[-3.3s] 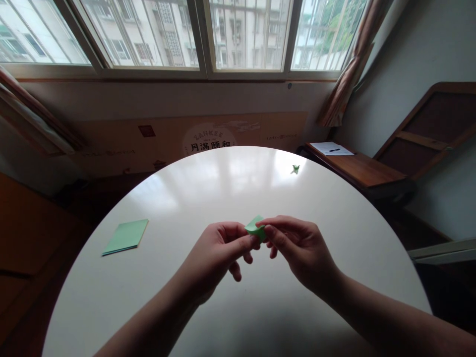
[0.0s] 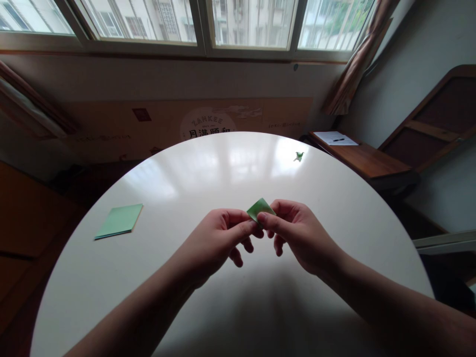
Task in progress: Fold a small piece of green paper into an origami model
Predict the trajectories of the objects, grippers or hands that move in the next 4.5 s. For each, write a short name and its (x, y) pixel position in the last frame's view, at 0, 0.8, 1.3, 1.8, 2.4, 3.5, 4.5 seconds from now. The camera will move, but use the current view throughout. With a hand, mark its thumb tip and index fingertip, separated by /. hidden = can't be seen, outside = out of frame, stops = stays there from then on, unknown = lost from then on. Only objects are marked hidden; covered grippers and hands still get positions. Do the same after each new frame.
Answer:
left hand: (264, 224)/(265, 237) (261, 227)/(261, 236) (262, 228)/(263, 239) (258, 225)/(254, 238) (259, 227)/(259, 240) (258, 223)/(260, 233) (257, 223)/(257, 236)
right hand: (258, 219)/(265, 228) (260, 215)/(259, 222) (263, 214)/(252, 205) (261, 232)/(253, 193) (260, 231)/(254, 196) (256, 227)/(257, 197) (260, 214)/(260, 216)

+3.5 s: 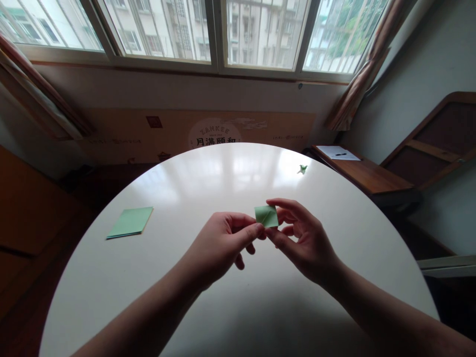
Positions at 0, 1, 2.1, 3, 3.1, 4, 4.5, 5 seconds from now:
small folded green origami paper: (266, 216) (267, 220) (269, 222) (271, 224) (271, 224) (270, 230) (267, 233) (266, 241)
right hand: (266, 234)/(267, 206) (269, 222)/(268, 224) (272, 223)/(269, 219) (275, 221)/(281, 226) (275, 221)/(280, 226) (271, 220)/(274, 226) (268, 223)/(272, 234) (264, 232)/(267, 237)

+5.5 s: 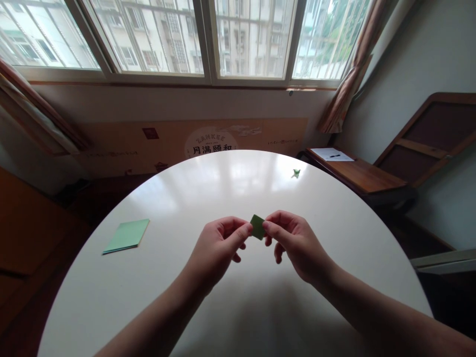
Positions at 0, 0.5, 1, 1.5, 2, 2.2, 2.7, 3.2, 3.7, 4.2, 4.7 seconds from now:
small folded green origami paper: (257, 227) (255, 229) (254, 239) (258, 247) (254, 234) (250, 230) (248, 227) (246, 227) (247, 229) (244, 226) (248, 235)
left hand: (255, 227)/(256, 234) (255, 226)/(257, 232) (258, 229)/(258, 237) (257, 238)/(258, 244) (254, 225)/(253, 234) (250, 222)/(249, 233) (245, 219)/(245, 232) (244, 217)/(242, 230) (247, 218)/(243, 231) (243, 216)/(241, 223) (250, 238)/(247, 223)
right hand: (261, 226)/(262, 233) (255, 235)/(255, 236) (256, 238)/(256, 239) (257, 242)/(261, 246) (261, 223)/(260, 234) (264, 217)/(258, 229) (254, 229)/(252, 243) (272, 207)/(268, 228) (280, 205)/(272, 218) (257, 224)/(256, 227) (252, 215)/(248, 227)

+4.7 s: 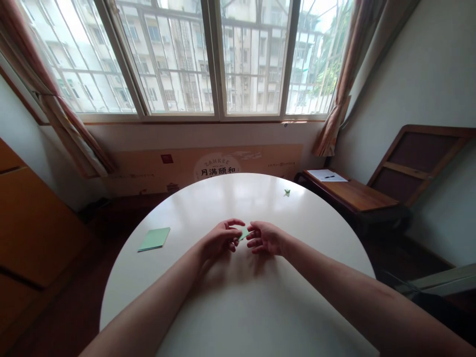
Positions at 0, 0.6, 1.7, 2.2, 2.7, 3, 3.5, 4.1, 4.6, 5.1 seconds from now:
small folded green origami paper: (243, 234) (247, 230) (249, 238) (250, 230) (252, 231) (254, 233) (257, 237) (253, 231) (249, 231) (249, 231)
left hand: (244, 235)/(243, 227) (248, 232)/(245, 238) (250, 236)/(249, 239) (249, 230)/(250, 233) (247, 233)/(252, 235) (249, 236)/(256, 235) (250, 235)/(255, 228) (247, 230)/(249, 225) (246, 229)/(248, 224) (247, 230)/(250, 227)
right hand: (247, 222)/(245, 232) (248, 226)/(251, 234) (249, 233)/(248, 237) (251, 229)/(249, 231) (254, 235)/(253, 232) (256, 234)/(255, 230) (257, 231)/(257, 234) (253, 235)/(253, 225) (251, 235)/(253, 220) (251, 233)/(251, 228)

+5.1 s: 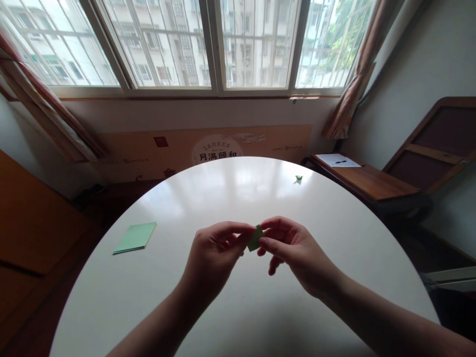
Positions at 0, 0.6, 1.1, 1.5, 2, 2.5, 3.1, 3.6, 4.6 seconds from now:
small folded green origami paper: (255, 238) (257, 238) (256, 239) (257, 240) (253, 247) (251, 249) (252, 243) (256, 244) (253, 249)
left hand: (253, 237)/(257, 233) (254, 239)/(260, 231) (251, 240)/(256, 236) (251, 241)/(254, 239) (255, 240)/(253, 238) (255, 238)/(252, 238) (254, 232)/(253, 242) (256, 238)/(256, 251) (256, 239)/(258, 249)
right hand: (258, 243)/(258, 232) (259, 244)/(259, 231) (260, 244)/(259, 231) (263, 238)/(257, 236) (257, 250)/(256, 244) (255, 251)/(257, 243) (259, 247)/(258, 240) (260, 246)/(257, 243) (257, 251)/(255, 246)

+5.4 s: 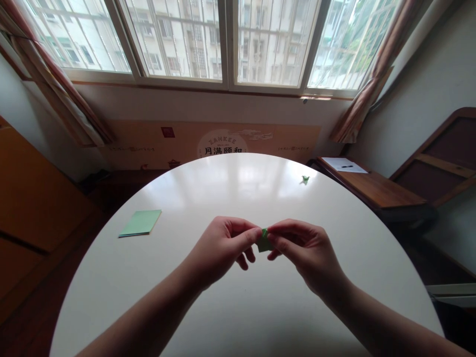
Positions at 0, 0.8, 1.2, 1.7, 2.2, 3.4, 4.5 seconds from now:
small folded green origami paper: (264, 240) (262, 242) (261, 243) (259, 246) (253, 259) (253, 281) (258, 281)
left hand: (266, 234)/(270, 243) (263, 236)/(259, 244) (264, 238)/(261, 247) (261, 239)/(259, 249) (256, 253)/(255, 262) (236, 304)/(258, 305) (243, 307)/(266, 298)
right hand: (269, 239)/(267, 234) (267, 238)/(267, 228) (264, 240)/(265, 232) (261, 242)/(263, 235) (262, 256)/(261, 257) (265, 288)/(262, 294) (267, 277)/(268, 284)

